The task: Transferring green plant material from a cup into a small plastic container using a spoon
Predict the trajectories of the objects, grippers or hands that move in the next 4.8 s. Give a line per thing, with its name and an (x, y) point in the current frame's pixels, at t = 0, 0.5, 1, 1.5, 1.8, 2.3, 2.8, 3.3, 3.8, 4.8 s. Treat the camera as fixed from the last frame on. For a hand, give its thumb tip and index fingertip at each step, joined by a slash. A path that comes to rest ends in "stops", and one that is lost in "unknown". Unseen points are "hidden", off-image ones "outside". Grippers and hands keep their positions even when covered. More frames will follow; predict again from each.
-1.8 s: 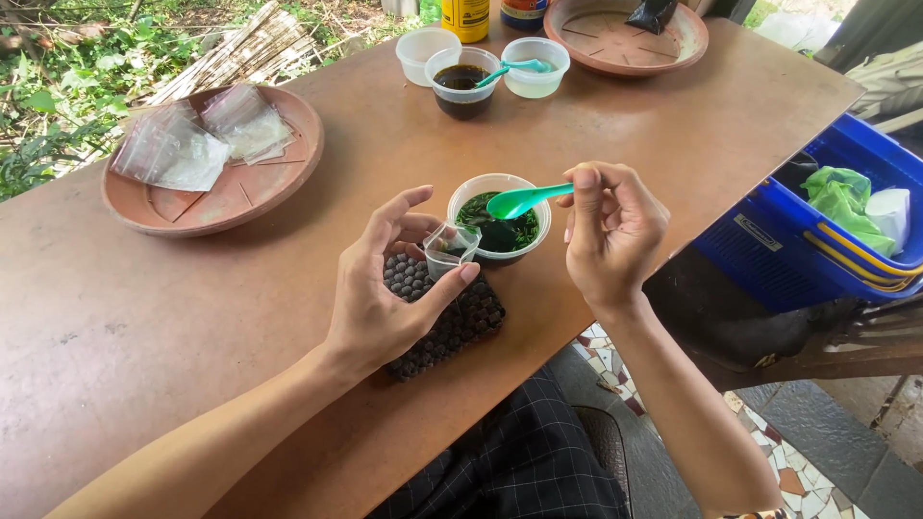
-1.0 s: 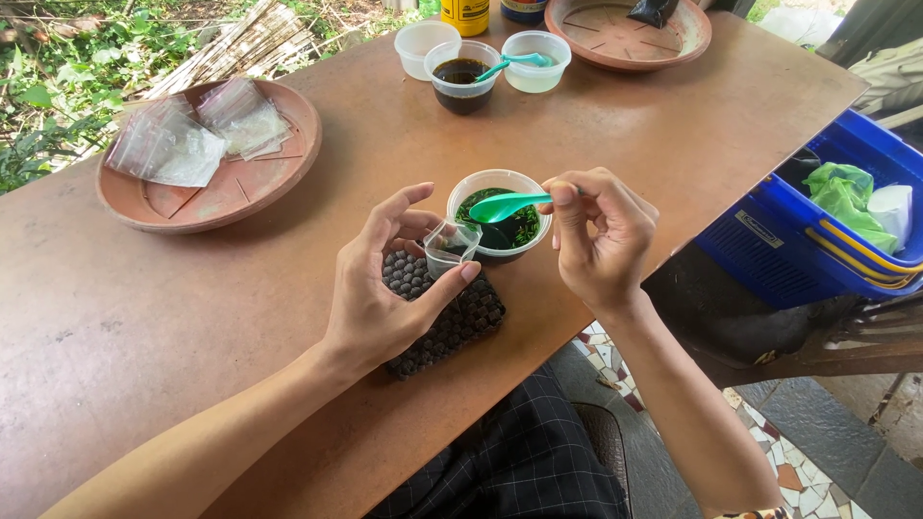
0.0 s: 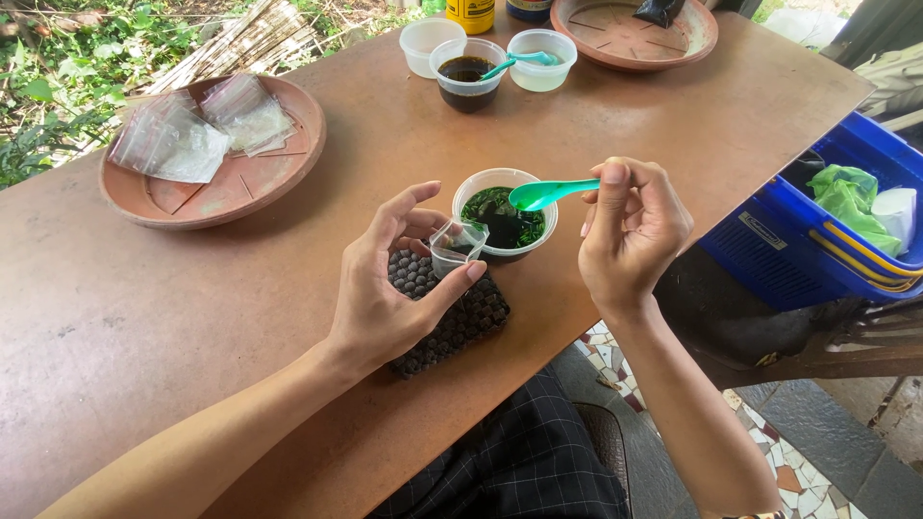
green plastic spoon: (549, 192) (528, 198) (525, 204) (540, 199) (544, 190) (505, 198) (503, 211) (503, 218) (523, 202) (536, 216)
right hand: (613, 168)/(597, 180) (582, 179)/(570, 185) (578, 167)/(563, 183) (598, 145)/(576, 178) (603, 135)/(580, 167) (568, 132)/(544, 168) (572, 184)/(560, 194) (556, 228)/(546, 220) (607, 180)/(585, 191) (616, 185)/(592, 200)

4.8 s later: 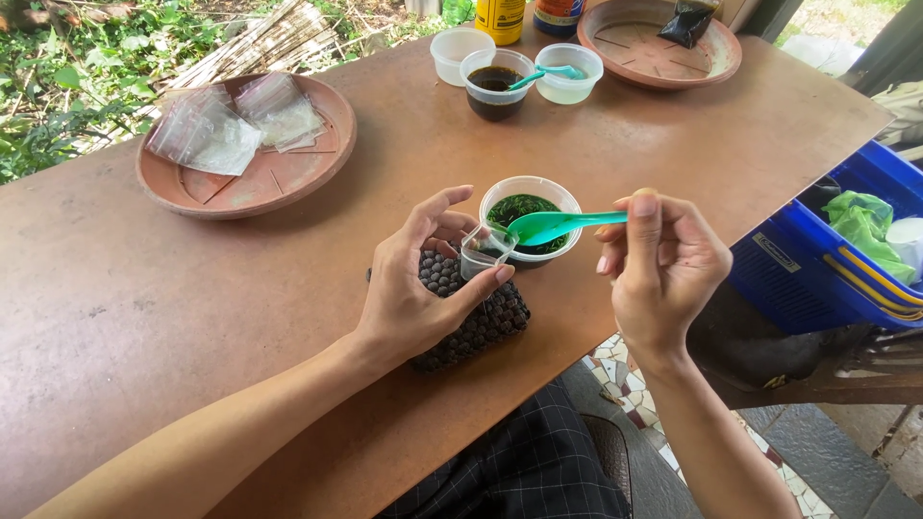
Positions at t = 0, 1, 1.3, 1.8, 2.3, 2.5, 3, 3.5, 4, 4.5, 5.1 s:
green plastic spoon: (564, 223) (577, 199) (566, 207) (555, 209) (567, 208) (577, 198) (526, 214) (568, 196) (559, 211) (566, 203) (537, 200)
right hand: (646, 197)/(620, 210) (655, 176)/(626, 191) (634, 176)/(608, 194) (616, 180)/(596, 194) (631, 164)/(606, 192) (640, 147)/(615, 177) (583, 182)/(573, 192) (639, 157)/(617, 177) (615, 166)/(596, 190) (615, 152)/(602, 184) (597, 135)/(578, 168)

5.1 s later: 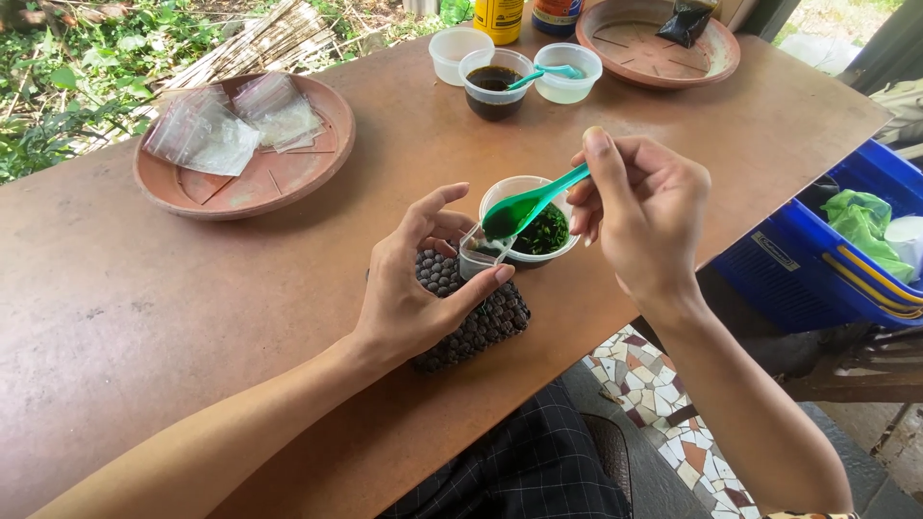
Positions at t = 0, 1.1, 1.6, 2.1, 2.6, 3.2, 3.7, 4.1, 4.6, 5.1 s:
green plastic spoon: (535, 200) (552, 207) (552, 204) (555, 208) (571, 194) (523, 216) (568, 194) (554, 209) (553, 209) (571, 194)
right hand: (595, 136)/(576, 169) (611, 168)/(590, 186) (608, 171)/(590, 183) (607, 157)/(589, 189) (625, 139)/(608, 172) (573, 185)/(565, 197) (643, 152)/(617, 173) (612, 173)/(595, 186) (604, 160)/(587, 189) (623, 141)/(608, 173)

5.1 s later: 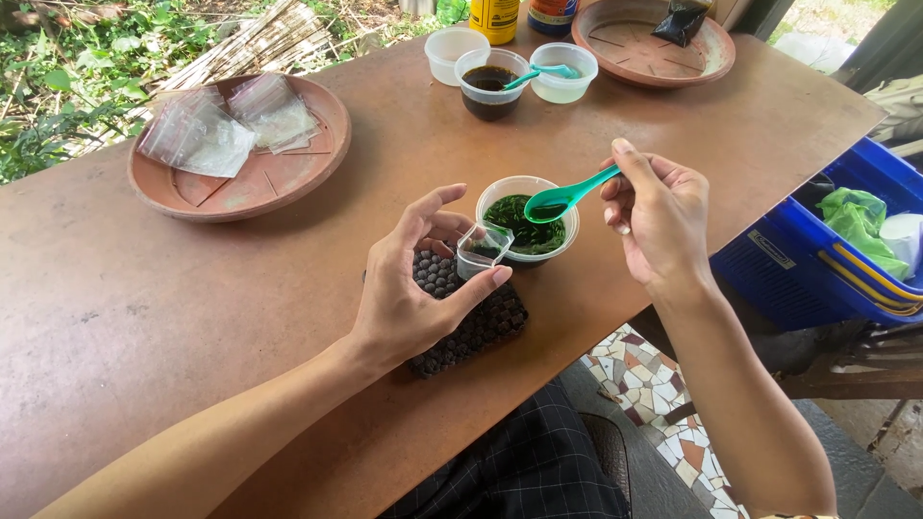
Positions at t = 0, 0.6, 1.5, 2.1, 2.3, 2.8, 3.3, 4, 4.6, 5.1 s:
green plastic spoon: (568, 195) (520, 220) (558, 210) (566, 208) (543, 210) (575, 209) (559, 202) (547, 209) (564, 208) (549, 202)
right hand: (620, 141)/(605, 173) (572, 187)/(562, 202) (623, 180)/(604, 192) (632, 183)/(614, 192) (599, 188)/(587, 193) (639, 179)/(621, 192) (621, 185)/(608, 192) (599, 172)/(584, 191) (618, 154)/(602, 186) (611, 139)/(590, 175)

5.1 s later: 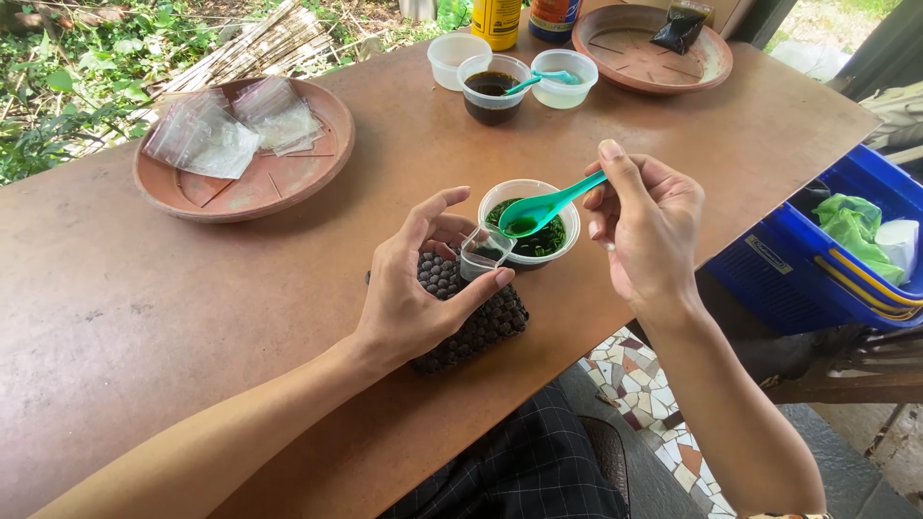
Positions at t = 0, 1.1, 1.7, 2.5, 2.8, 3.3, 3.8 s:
green plastic spoon: (549, 205) (574, 185) (552, 196) (570, 200) (559, 206) (552, 215) (563, 211)
right hand: (611, 143)/(590, 179) (657, 153)/(625, 173) (603, 189)/(593, 191) (630, 187)/(615, 195) (613, 190)/(601, 194) (605, 177)/(587, 197) (619, 159)/(599, 190)

